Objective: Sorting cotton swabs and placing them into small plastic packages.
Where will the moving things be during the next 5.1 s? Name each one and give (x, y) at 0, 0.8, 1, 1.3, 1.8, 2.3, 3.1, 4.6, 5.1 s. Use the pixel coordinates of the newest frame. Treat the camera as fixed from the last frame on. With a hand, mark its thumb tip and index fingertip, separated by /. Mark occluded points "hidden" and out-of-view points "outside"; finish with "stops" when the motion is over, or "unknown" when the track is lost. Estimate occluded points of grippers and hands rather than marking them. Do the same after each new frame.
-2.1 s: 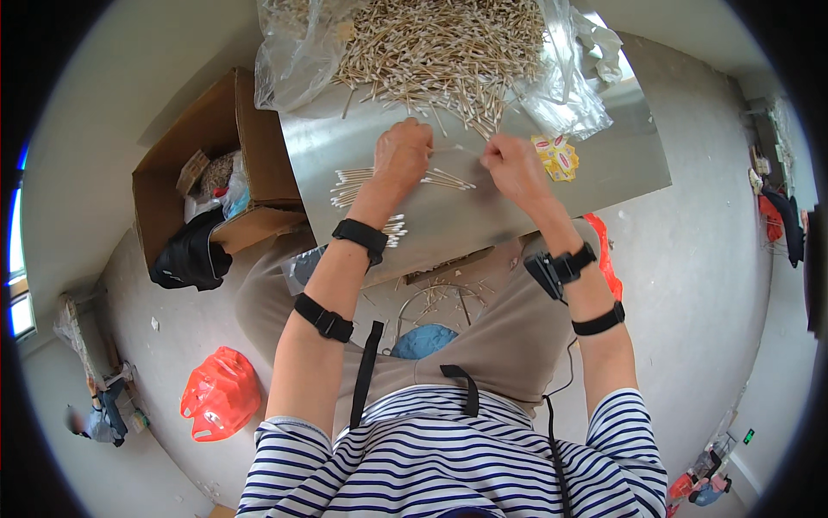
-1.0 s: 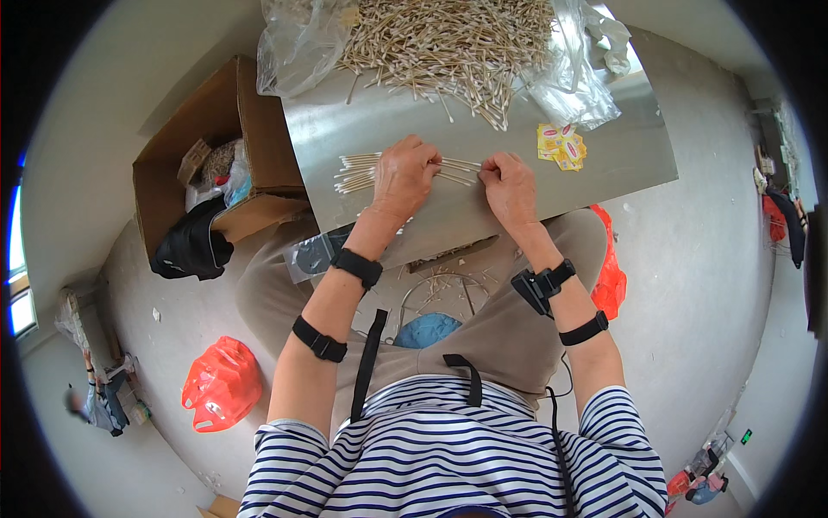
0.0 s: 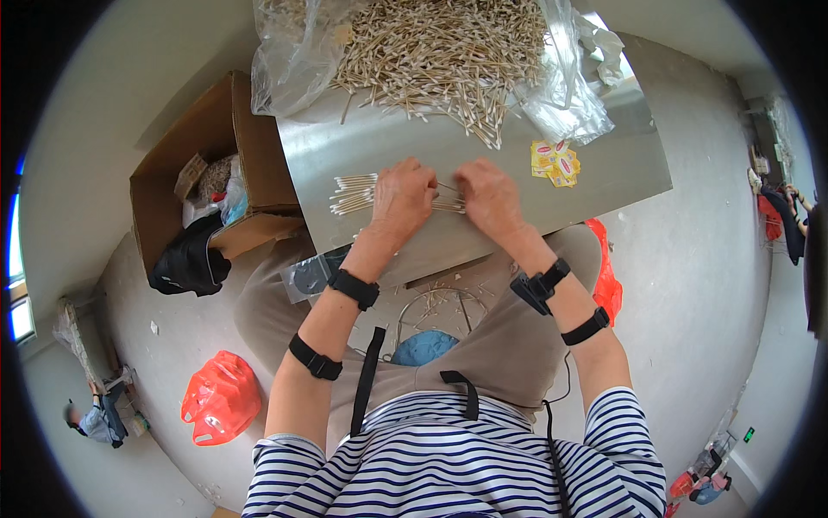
left hand: (430, 185)/(431, 182) (440, 133)/(441, 133) (444, 172)/(444, 169) (441, 170)/(440, 165) (433, 159)/(432, 149) (420, 134)/(413, 130) (399, 129)/(397, 124) (442, 151)/(446, 153) (445, 167)/(446, 163)
right hand: (468, 177)/(468, 174) (501, 136)/(501, 129) (489, 159)/(487, 155) (475, 177)/(472, 174) (456, 131)/(467, 121) (471, 123)/(478, 117) (485, 136)/(485, 138) (469, 127)/(473, 125) (480, 156)/(477, 151)

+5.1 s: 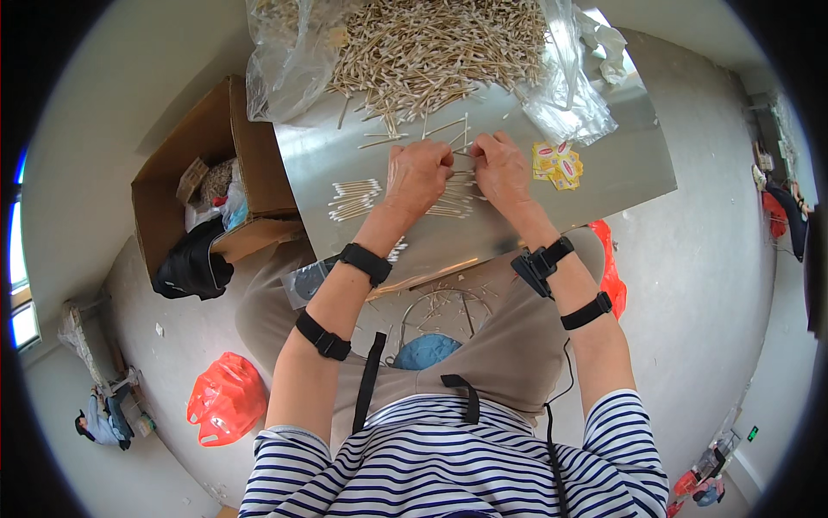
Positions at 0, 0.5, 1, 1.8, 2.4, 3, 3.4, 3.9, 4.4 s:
left hand: (445, 169)/(446, 166) (458, 145)/(457, 137) (447, 134)/(449, 131) (429, 121)/(434, 118) (417, 199)/(417, 181) (425, 200)/(422, 178) (470, 248)/(456, 176) (476, 244)/(451, 174) (480, 245)/(453, 174)
right hand: (482, 158)/(478, 152) (469, 166)/(473, 161) (467, 168)/(469, 166) (469, 168)/(471, 166) (494, 196)/(497, 185) (480, 185)/(481, 179) stops

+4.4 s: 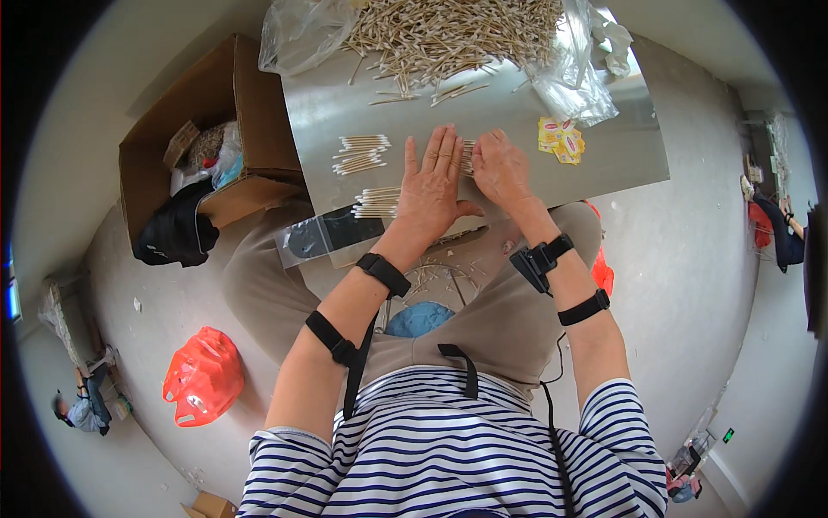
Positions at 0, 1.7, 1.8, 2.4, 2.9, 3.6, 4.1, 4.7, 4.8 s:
right hand: (477, 153)/(480, 152) (478, 162)/(481, 161) (478, 162)/(481, 161) (497, 168)/(500, 170) (483, 161)/(484, 160) (497, 160)/(492, 160) (488, 167)/(489, 166) stops

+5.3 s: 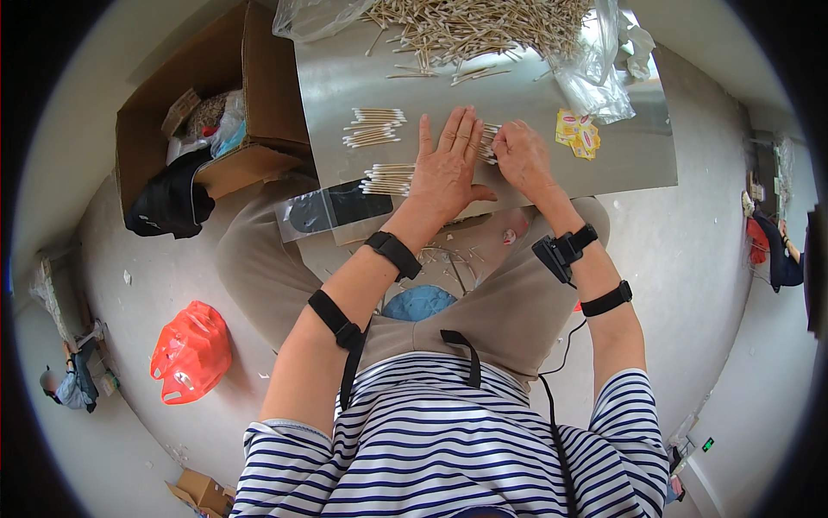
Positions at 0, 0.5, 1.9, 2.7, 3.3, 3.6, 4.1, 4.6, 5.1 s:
bunch of wooden cotton swabs: (477, 144) (479, 143) (478, 142) (479, 140) (479, 122) stops
right hand: (498, 137)/(503, 140) (502, 213)/(508, 211) (510, 140)/(507, 133) (483, 158)/(489, 122) (483, 133)/(489, 102) (487, 125)/(493, 95) (394, 226)/(423, 150) (387, 229)/(414, 148) (398, 241)/(400, 161)

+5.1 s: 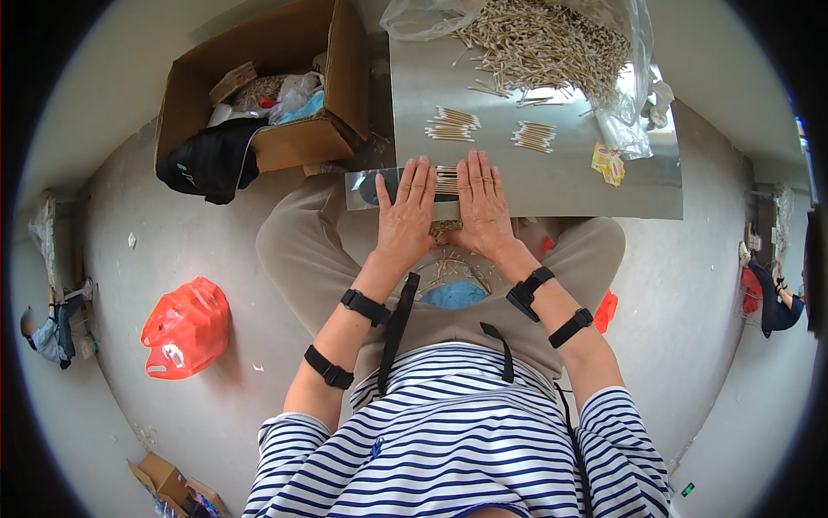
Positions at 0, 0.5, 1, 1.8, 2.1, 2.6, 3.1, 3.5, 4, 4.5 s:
left hand: (433, 239)/(432, 168) (429, 229)/(435, 168) (432, 235)/(436, 167) (432, 175)/(431, 173) (430, 177)/(427, 173) (438, 240)/(422, 165) (437, 239)/(422, 163) (437, 242)/(424, 166) (434, 238)/(423, 165) (428, 239)/(425, 171)

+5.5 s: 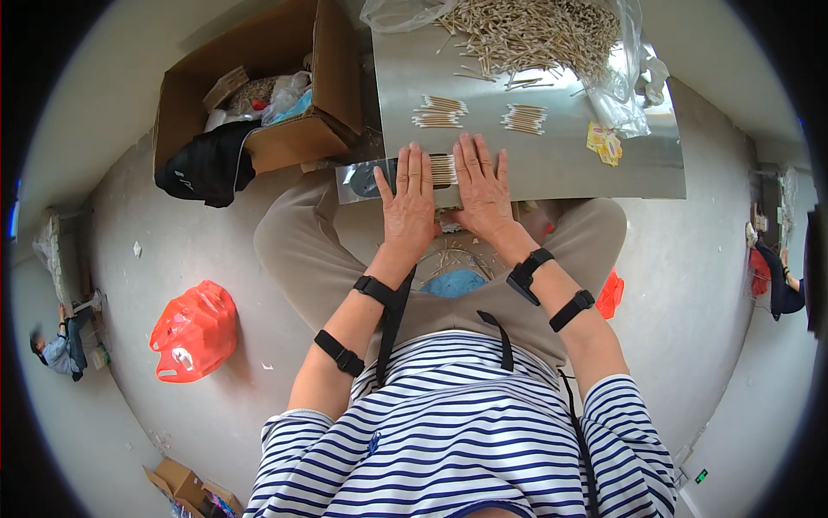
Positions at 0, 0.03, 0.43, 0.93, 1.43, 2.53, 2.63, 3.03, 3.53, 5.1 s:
bunch of wooden cotton swabs: (441, 170) (440, 169) (432, 171) (423, 172) (425, 171) (423, 171) (422, 171) (411, 173) (396, 176) (397, 178)
small clear plastic bag: (362, 181) (362, 181) (362, 181) (362, 181) (366, 180) (356, 180) (356, 180) (355, 180) (379, 180) (394, 178)
left hand: (435, 222)/(424, 155) (434, 223)/(423, 155) (424, 229)/(400, 156) (432, 227)/(407, 157) (402, 183)/(387, 170) (387, 167)/(375, 169) (387, 167)/(377, 171) (393, 165)/(383, 171) (386, 166)/(378, 172) (373, 151)/(368, 174)
right hand: (449, 213)/(459, 144) (449, 213)/(457, 144) (439, 211)/(439, 150) (428, 207)/(430, 150) (421, 215)/(427, 148) (418, 213)/(427, 148) (417, 212)/(426, 149) (408, 216)/(416, 152) (389, 217)/(404, 150) unknown

